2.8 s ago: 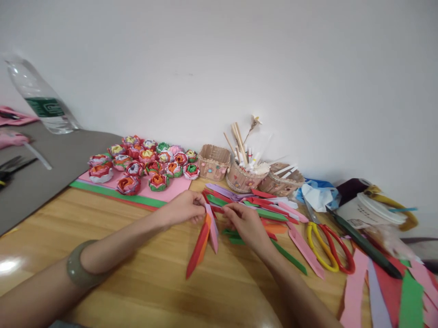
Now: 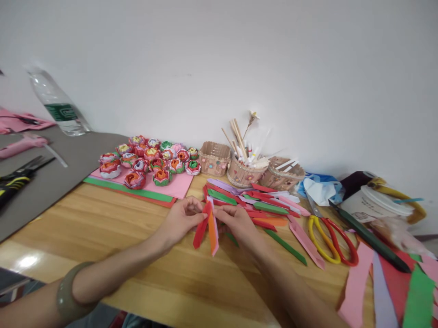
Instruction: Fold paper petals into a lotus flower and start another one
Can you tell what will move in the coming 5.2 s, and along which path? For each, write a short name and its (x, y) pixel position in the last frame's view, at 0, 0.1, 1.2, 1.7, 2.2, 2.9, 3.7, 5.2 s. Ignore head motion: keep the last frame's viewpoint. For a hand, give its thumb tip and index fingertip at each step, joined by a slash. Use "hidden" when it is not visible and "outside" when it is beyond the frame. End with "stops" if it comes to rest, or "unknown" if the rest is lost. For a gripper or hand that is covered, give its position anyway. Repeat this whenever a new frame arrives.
red folded paper petal: (203, 226) (202, 226) (207, 214) (204, 217) (199, 221) (191, 232) (184, 216) (184, 216)
orange folded paper petal: (211, 231) (211, 231) (209, 214) (205, 216) (199, 220) (194, 227) (177, 225) (177, 225)
pink folded paper petal: (214, 231) (213, 231) (210, 213) (206, 216) (200, 220) (191, 236) (180, 226) (180, 226)
lavender folded paper petal: (216, 230) (215, 229) (212, 210) (209, 213) (205, 219) (196, 239) (197, 238) (192, 230)
red folded paper petal: (206, 196) (206, 196) (206, 196) (206, 196) (206, 196) (206, 196) (211, 189) (165, 204)
left hand: (211, 214)/(201, 212) (210, 215)/(200, 212) (214, 210)/(211, 207) (211, 211)/(206, 209) (208, 221)/(202, 212) (192, 235)/(198, 229) (208, 184)/(209, 192) (173, 201)/(173, 205)
right hand: (209, 211)/(210, 219) (206, 214)/(208, 219) (212, 209)/(209, 216) (198, 261)/(208, 188) (196, 257)/(205, 190) (211, 208)/(210, 199) (215, 195)/(208, 195) (208, 214)/(207, 218)

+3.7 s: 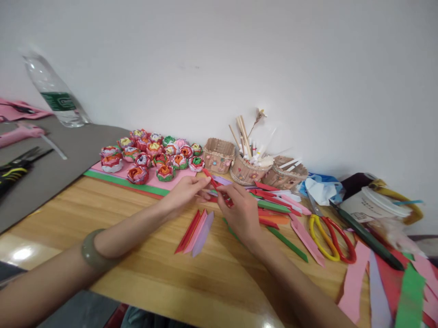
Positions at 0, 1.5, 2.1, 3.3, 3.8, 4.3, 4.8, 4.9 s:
lavender folded paper petal: (203, 234) (196, 226) (195, 232) (199, 247) (202, 235) (203, 239) (202, 231) (202, 230)
red folded paper petal: (216, 186) (171, 200) (180, 185) (177, 187) hidden hidden hidden hidden
left hand: (214, 181)/(214, 189) (179, 197)/(179, 201) (187, 184)/(184, 188) (176, 194)/(185, 187) (186, 231)/(186, 230) (185, 227)/(185, 229) (186, 228)/(183, 233) (186, 228)/(183, 234)
right hand: (220, 193)/(214, 191) (212, 210)/(210, 214) (215, 229)/(207, 226) (213, 254)/(210, 249) (213, 242)/(210, 243) (214, 243)/(212, 241) (215, 240)/(208, 235) (217, 240)/(206, 232)

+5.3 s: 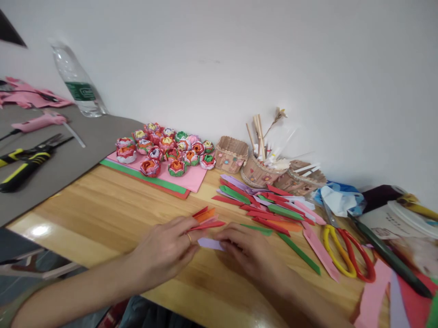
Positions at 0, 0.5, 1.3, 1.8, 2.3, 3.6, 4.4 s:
lavender folded paper petal: (211, 244) (208, 236) (202, 226) stops
red folded paper petal: (207, 225) (203, 210) (196, 186) (218, 166) (213, 174) (213, 179) (216, 186)
orange folded paper petal: (286, 226) (286, 226) (286, 226) hidden hidden (279, 220) (261, 186)
left hand: (197, 243)/(210, 231) (189, 236)/(196, 231) (196, 187)/(195, 200) (225, 165)/(219, 176) (222, 172)/(224, 176) (223, 177)/(226, 184) (226, 182)/(229, 186)
right hand: (224, 241)/(212, 242) (226, 232)/(218, 233) (220, 218)/(215, 214) (256, 200)/(252, 194) (290, 219)/(283, 221) (295, 229)/(289, 230) (268, 196)/(269, 210)

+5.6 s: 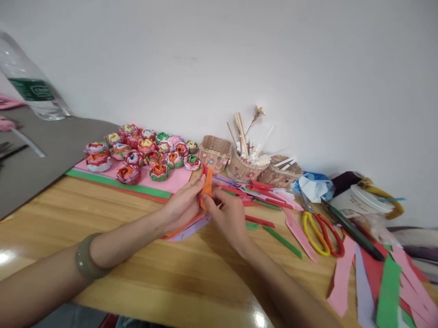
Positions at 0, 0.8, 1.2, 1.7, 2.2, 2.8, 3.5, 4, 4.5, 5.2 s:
red folded paper petal: (205, 179) (205, 185) (202, 184) (199, 183) (201, 187) (200, 188) (199, 192) (187, 180) (189, 177) (196, 183)
pink folded paper petal: (300, 236) (300, 236) (300, 236) (300, 236) (300, 236) (300, 220) (202, 189) (190, 177) (191, 175) hidden
lavender folded paper petal: hidden hidden hidden (224, 180) (224, 180) (224, 180) (224, 180) (224, 180) (218, 166) (199, 180)
left hand: (206, 177)/(215, 173) (211, 181)/(221, 182) (210, 181)/(219, 182) (204, 182)/(209, 180) (210, 187)/(211, 186) (208, 180)/(213, 185) (207, 178)/(215, 179) (192, 169)/(199, 170) (195, 167)/(203, 167) (205, 172)/(214, 170)
right hand: (204, 195)/(206, 207) (205, 193)/(210, 209) (207, 193)/(209, 203) (209, 199)/(207, 203) (292, 205)/(292, 210) (303, 223)/(302, 233) (206, 193)/(195, 193) (238, 181)/(232, 180) (229, 170)/(224, 172) (199, 184)/(203, 189)

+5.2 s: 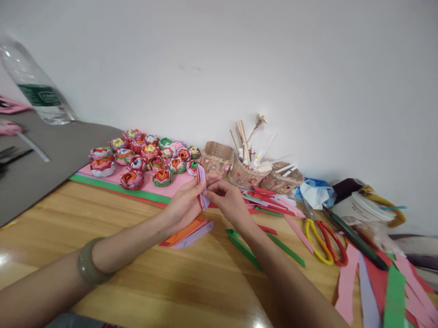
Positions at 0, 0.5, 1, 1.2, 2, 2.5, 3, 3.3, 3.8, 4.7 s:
red folded paper petal: (200, 190) (210, 202) (214, 204) (225, 219) (223, 253) (229, 256) stops
lavender folded paper petal: (203, 187) (213, 201) (213, 201) (216, 213) (224, 260) (228, 262) stops
red folded paper petal: hidden hidden hidden hidden (217, 209) (217, 209) (219, 192) (211, 190) (201, 175) (204, 178)
left hand: (209, 179)/(217, 177) (216, 188)/(214, 186) (219, 195)/(214, 198) (221, 216)/(219, 216) (210, 203)/(210, 204) (208, 196)/(209, 198) (211, 192)/(211, 195) (217, 197)/(218, 198) (204, 172)/(200, 174) (207, 178)/(204, 175)
right hand: (203, 191)/(206, 195) (213, 202)/(216, 206) (221, 211)/(213, 211) (231, 220)/(224, 224) (234, 272)/(232, 256) (228, 206)/(222, 204) (229, 186)/(229, 191) (214, 197)/(210, 200) (264, 211)/(261, 192) (293, 183)/(287, 181)

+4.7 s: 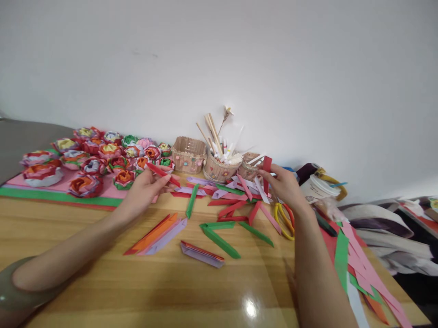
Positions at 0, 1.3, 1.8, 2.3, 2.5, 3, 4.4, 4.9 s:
red folded paper petal: (164, 175) (174, 183) (174, 184) (178, 188) (177, 186) hidden (176, 190) (171, 184)
pink folded paper petal: hidden hidden (243, 185) (212, 188) (188, 186) (180, 188) (182, 192) (178, 185)
lavender folded paper petal: hidden hidden hidden hidden (239, 181) (239, 181) (230, 185) (186, 187)
red folded paper petal: (267, 173) (205, 176) (207, 181) stops
left hand: (174, 174)/(172, 171) (183, 184)/(187, 186) (183, 183)/(185, 185) (186, 189)/(188, 193) (191, 195)/(195, 199) (191, 196)/(194, 200) (189, 193)/(192, 195) (188, 195)/(186, 199)
right hand: (261, 171)/(256, 170) (217, 180)/(216, 185) (248, 186)/(248, 188) (217, 190)/(217, 195) (191, 198)/(187, 201) (189, 201)/(180, 198) (238, 183)/(237, 185) (195, 199)/(184, 198)

